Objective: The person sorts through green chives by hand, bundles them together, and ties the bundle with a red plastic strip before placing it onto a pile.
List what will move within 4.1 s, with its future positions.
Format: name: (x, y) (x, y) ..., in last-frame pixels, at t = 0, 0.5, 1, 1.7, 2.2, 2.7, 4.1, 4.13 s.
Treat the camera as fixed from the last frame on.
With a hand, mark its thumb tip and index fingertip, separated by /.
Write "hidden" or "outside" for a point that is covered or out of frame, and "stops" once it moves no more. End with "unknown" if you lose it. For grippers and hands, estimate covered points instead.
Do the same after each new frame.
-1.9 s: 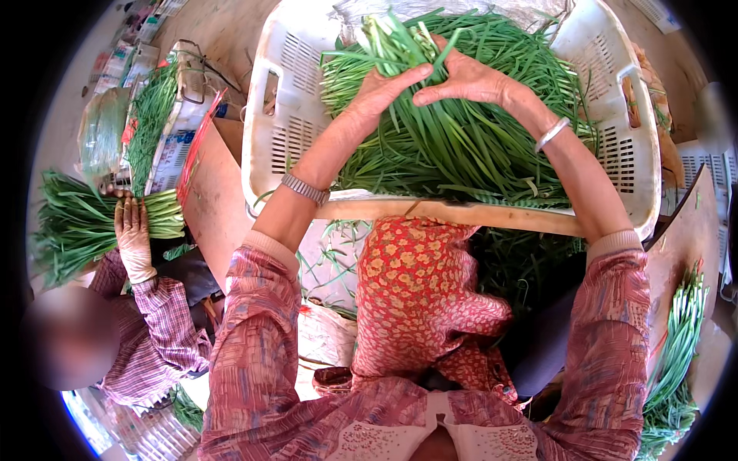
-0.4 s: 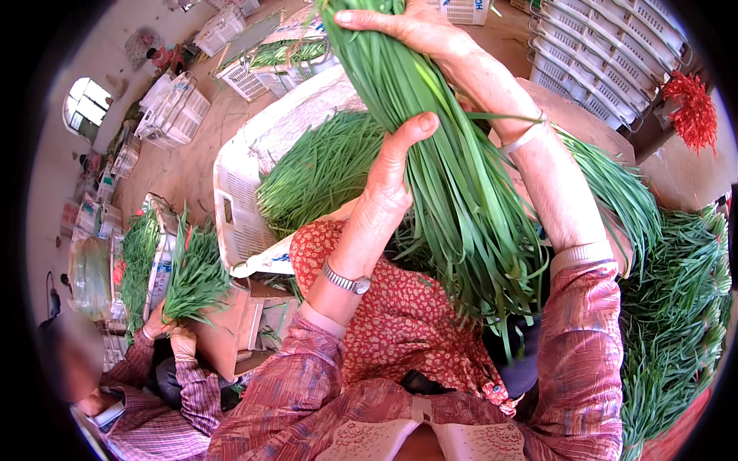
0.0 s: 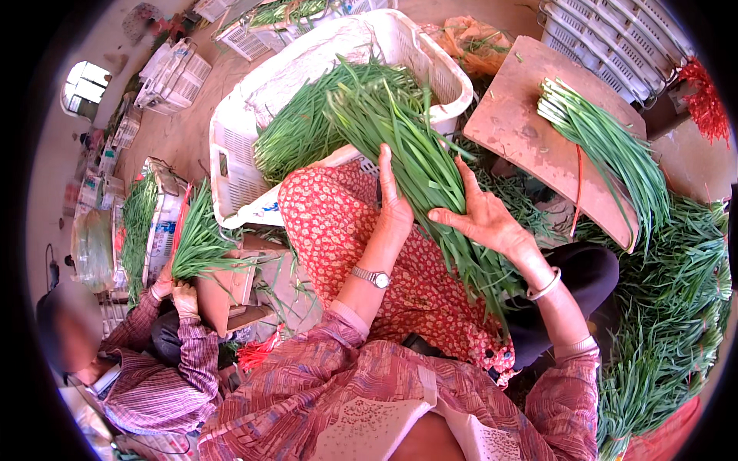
bunch of green chives: (421, 167) (391, 152) (384, 120) (357, 155) (372, 164) (360, 169) (368, 191) (368, 193)
left hand: (383, 144)/(424, 134) (402, 169)/(416, 170) (367, 200)/(376, 170) (310, 212)/(312, 162) (314, 213)/(312, 169) (316, 215)/(310, 164) (308, 222)/(318, 173) (309, 222)/(320, 174)
right hand: (431, 217)/(465, 159) (393, 236)/(423, 175) (460, 90)/(466, 58) (591, 144)/(576, 139) (422, 171)/(422, 153) (531, 159)/(518, 168) (521, 188)/(528, 178) (518, 183)/(525, 172)

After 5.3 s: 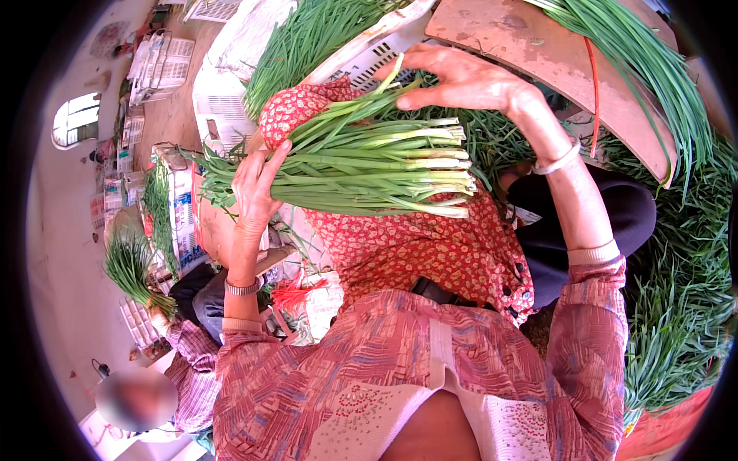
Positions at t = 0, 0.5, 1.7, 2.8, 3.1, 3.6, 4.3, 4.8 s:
bunch of green chives: (352, 167) (350, 168) (304, 113) (287, 112) (285, 111) (285, 105) stops
right hand: (402, 95)/(387, 78) (436, 111)/(433, 84) (366, 69)/(383, 55) (356, 62)/(382, 57) (323, 58)/(329, 76) (345, 42)/(341, 32) (320, 38)/(327, 26) (310, 37)/(324, 22)

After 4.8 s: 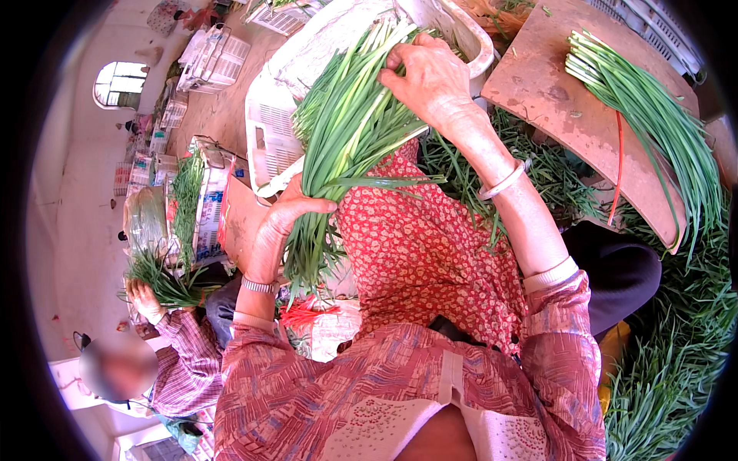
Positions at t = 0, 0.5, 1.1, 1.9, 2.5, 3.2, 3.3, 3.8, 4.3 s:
right hand: (383, 77)/(397, 66) (565, 10)/(568, 13) (404, 75)/(409, 66) (378, 87)/(376, 87) (372, 80)/(377, 62) (405, 50)/(423, 29) (413, 43)/(436, 14) (399, 80)/(402, 75) (394, 27)/(407, 21)

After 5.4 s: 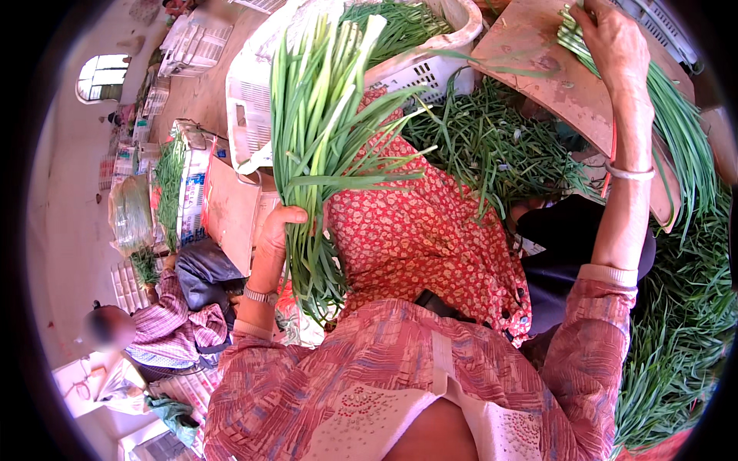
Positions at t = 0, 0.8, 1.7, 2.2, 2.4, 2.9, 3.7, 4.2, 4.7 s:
bunch of green chives: (317, 150) (312, 147) (307, 158) (288, 144) (314, 110) (503, 68) (486, 152) (477, 159) (467, 182)
left hand: (302, 215)/(320, 196) (295, 223)/(321, 205) (291, 239)/(322, 217) (282, 213)/(310, 193) (309, 176)/(323, 163) (530, 173)/(452, 49) (374, 56)/(471, 32) (435, 74)/(465, 56) (401, 67)/(464, 28)
right hand: (570, 12)/(581, 11) (445, 84)/(437, 62) (446, 27)/(448, 18) (475, 155)/(481, 144) (394, 182)/(383, 135) (511, 48)/(468, 34) (523, 201)/(481, 176) (496, 107)/(533, 60) (482, 122)/(487, 105)

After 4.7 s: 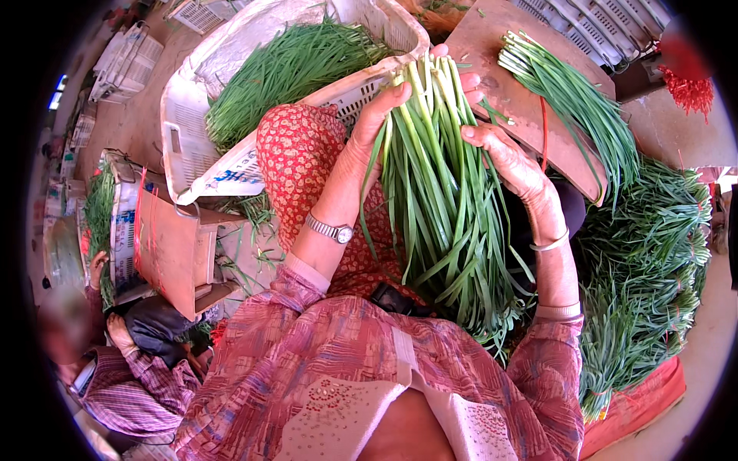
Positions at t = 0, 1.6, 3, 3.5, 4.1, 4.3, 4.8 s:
bunch of green chives: (447, 184) (459, 198) (458, 224) (388, 24) outside outside outside
left hand: (405, 80)/(448, 51) (436, 105)/(468, 80) (456, 127)/(476, 126) unknown
right hand: (462, 131)/(452, 118) outside (399, 89)/(388, 73) (452, 53)/(457, 37) outside outside outside

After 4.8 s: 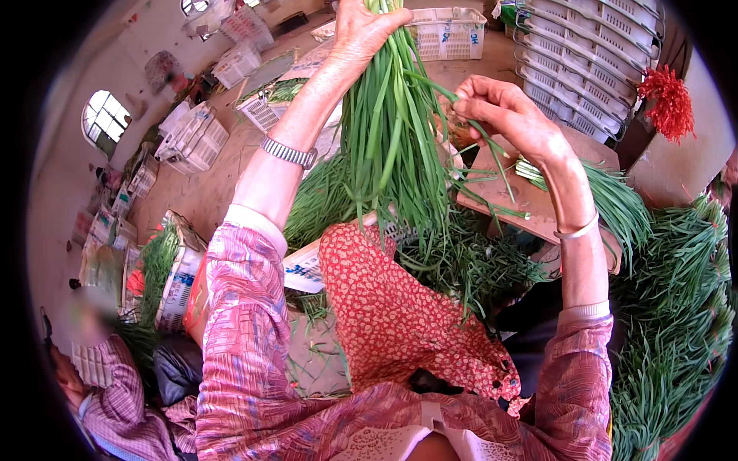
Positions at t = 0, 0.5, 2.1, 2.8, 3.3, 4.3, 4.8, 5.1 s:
bunch of green chives: (392, 115) (405, 62) (414, 239) (411, 238) (410, 238) (428, 171) hidden hidden
left hand: (411, 5)/(397, 7) (530, 58)/(529, 31) (487, 296)/(485, 291) (486, 300)/(493, 287) (488, 304)/(495, 287) (458, 173)/(457, 153) unknown
right hand: (458, 107)/(456, 113) (447, 97)/(459, 65) (372, 186)/(370, 181) (401, 174)/(397, 173) (390, 175)/(375, 175) (546, 266)/(536, 238) (479, 76)/(543, 8) unknown

